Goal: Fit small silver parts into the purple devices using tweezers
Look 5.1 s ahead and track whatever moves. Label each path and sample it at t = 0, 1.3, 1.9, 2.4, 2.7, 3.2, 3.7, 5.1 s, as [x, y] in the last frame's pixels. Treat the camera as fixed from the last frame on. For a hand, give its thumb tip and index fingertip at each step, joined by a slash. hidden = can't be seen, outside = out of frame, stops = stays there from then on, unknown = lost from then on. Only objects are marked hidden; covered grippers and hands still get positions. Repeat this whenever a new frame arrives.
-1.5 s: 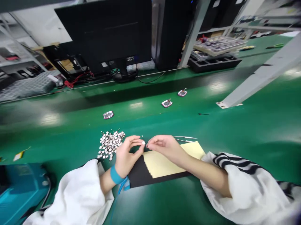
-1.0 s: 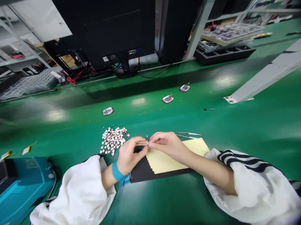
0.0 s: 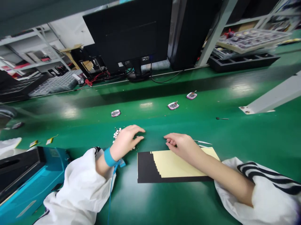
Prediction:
small silver component: hidden [149, 134] [148, 132] [162, 150] stops
left hand: [145, 139]/[147, 135] [150, 136]/[149, 134] [146, 136]/[148, 133] [161, 153]/[163, 147] [161, 153]/[164, 149] [160, 154]/[163, 149] [161, 153]/[163, 149] [161, 154]/[161, 150]
right hand: [169, 143]/[165, 141] [155, 148]/[157, 149] [155, 145]/[156, 145] [164, 154]/[164, 154] [164, 154]/[164, 154] [162, 154]/[163, 155] [161, 154]/[163, 155] [163, 154]/[164, 149]

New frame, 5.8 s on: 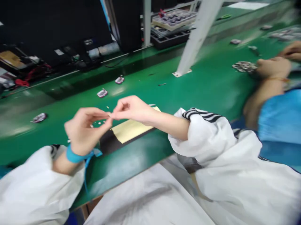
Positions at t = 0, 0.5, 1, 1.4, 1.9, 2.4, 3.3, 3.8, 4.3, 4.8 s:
small silver component: [111, 115] [128, 124] [167, 144] hidden hidden hidden hidden hidden hidden [113, 113]

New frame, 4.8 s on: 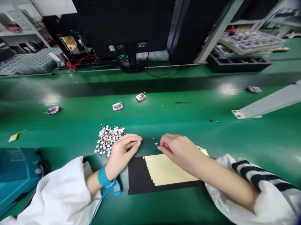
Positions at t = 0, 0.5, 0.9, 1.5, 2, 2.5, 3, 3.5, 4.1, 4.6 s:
small silver component: [141, 141] [143, 146] [143, 147] [143, 151] [144, 152] [153, 144] [162, 138] stops
small silver component: hidden hidden hidden hidden hidden hidden [127, 131] [140, 141] [143, 146] [142, 147]
left hand: [140, 145]/[143, 143] [141, 145]/[145, 143] [144, 150]/[143, 146] [142, 153]/[143, 143] [143, 155]/[144, 148] [131, 136]/[132, 133] [127, 131]/[128, 132] [141, 146]/[141, 141] [141, 150]/[144, 148] [140, 150]/[144, 141]
right hand: [160, 150]/[162, 153] [147, 168]/[145, 155] [146, 162]/[146, 157] [144, 153]/[146, 154] [143, 154]/[148, 154] [154, 145]/[157, 141] [143, 162]/[144, 152] [145, 152]/[145, 153] stops

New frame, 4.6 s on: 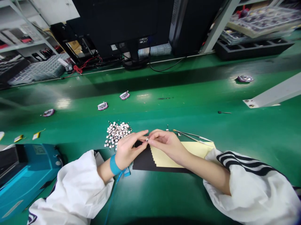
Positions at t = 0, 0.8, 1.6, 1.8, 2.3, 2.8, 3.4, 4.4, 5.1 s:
small silver component: [148, 139] [149, 142] [168, 132] stops
small silver component: hidden hidden [141, 136] [142, 135] [146, 137] [146, 137] [148, 137] [159, 135] [159, 135]
left hand: [146, 141]/[149, 132] [147, 142]/[148, 138] [141, 137]/[142, 137] [141, 136]/[143, 135] [145, 140]/[146, 138] [145, 139]/[147, 133] [147, 141]/[148, 136] [130, 127]/[130, 128] [133, 128]/[133, 128]
right hand: [150, 142]/[150, 143] [152, 144]/[152, 135] [150, 150]/[149, 143] [150, 150]/[149, 144] [151, 143]/[150, 144] [148, 139]/[149, 140] [149, 140]/[153, 141] [151, 152]/[149, 142] [152, 148]/[152, 148]

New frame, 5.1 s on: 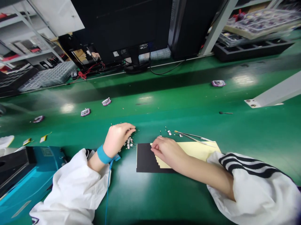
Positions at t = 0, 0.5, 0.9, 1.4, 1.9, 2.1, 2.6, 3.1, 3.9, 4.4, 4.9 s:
small silver component: [135, 129] [149, 142] [151, 140] [150, 140] [151, 140] [149, 141] [151, 140] [155, 128] stops
left hand: [135, 130]/[135, 130] [149, 143]/[149, 142] [149, 142]/[152, 139] [148, 144]/[148, 137] [149, 145]/[150, 139] [148, 145]/[148, 138] [148, 145]/[149, 135] [133, 130]/[135, 128] [148, 141]/[153, 140] [147, 137]/[150, 135] [148, 141]/[153, 137]
right hand: [154, 149]/[154, 150] [150, 144]/[151, 146] [153, 140]/[153, 141] [151, 145]/[152, 145] [150, 145]/[153, 146] [150, 144]/[154, 145] [151, 144]/[155, 133] [152, 154]/[152, 150] [153, 151]/[153, 151] [150, 144]/[151, 145] [150, 142]/[151, 143]

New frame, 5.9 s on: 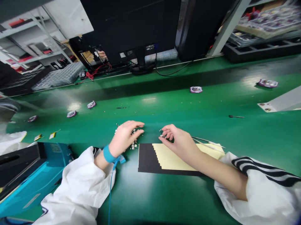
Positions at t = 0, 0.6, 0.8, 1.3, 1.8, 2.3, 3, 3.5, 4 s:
small silver component: hidden [140, 132] [142, 130] [145, 130] [148, 132] [154, 139] [155, 139] [153, 142] [155, 143]
left hand: [144, 134]/[146, 127] [140, 132]/[141, 133] [142, 131]/[142, 132] [147, 132]/[145, 127] [148, 133]/[148, 132] [153, 140]/[154, 136] [152, 142]/[157, 139] [151, 143]/[154, 132] [153, 146]/[157, 135]
right hand: [160, 139]/[161, 133] [156, 155]/[154, 147] [155, 154]/[155, 150] [155, 154]/[154, 149] [155, 149]/[155, 151] [157, 140]/[156, 141] [156, 141]/[157, 143] [155, 144]/[156, 146] [154, 146]/[158, 147]

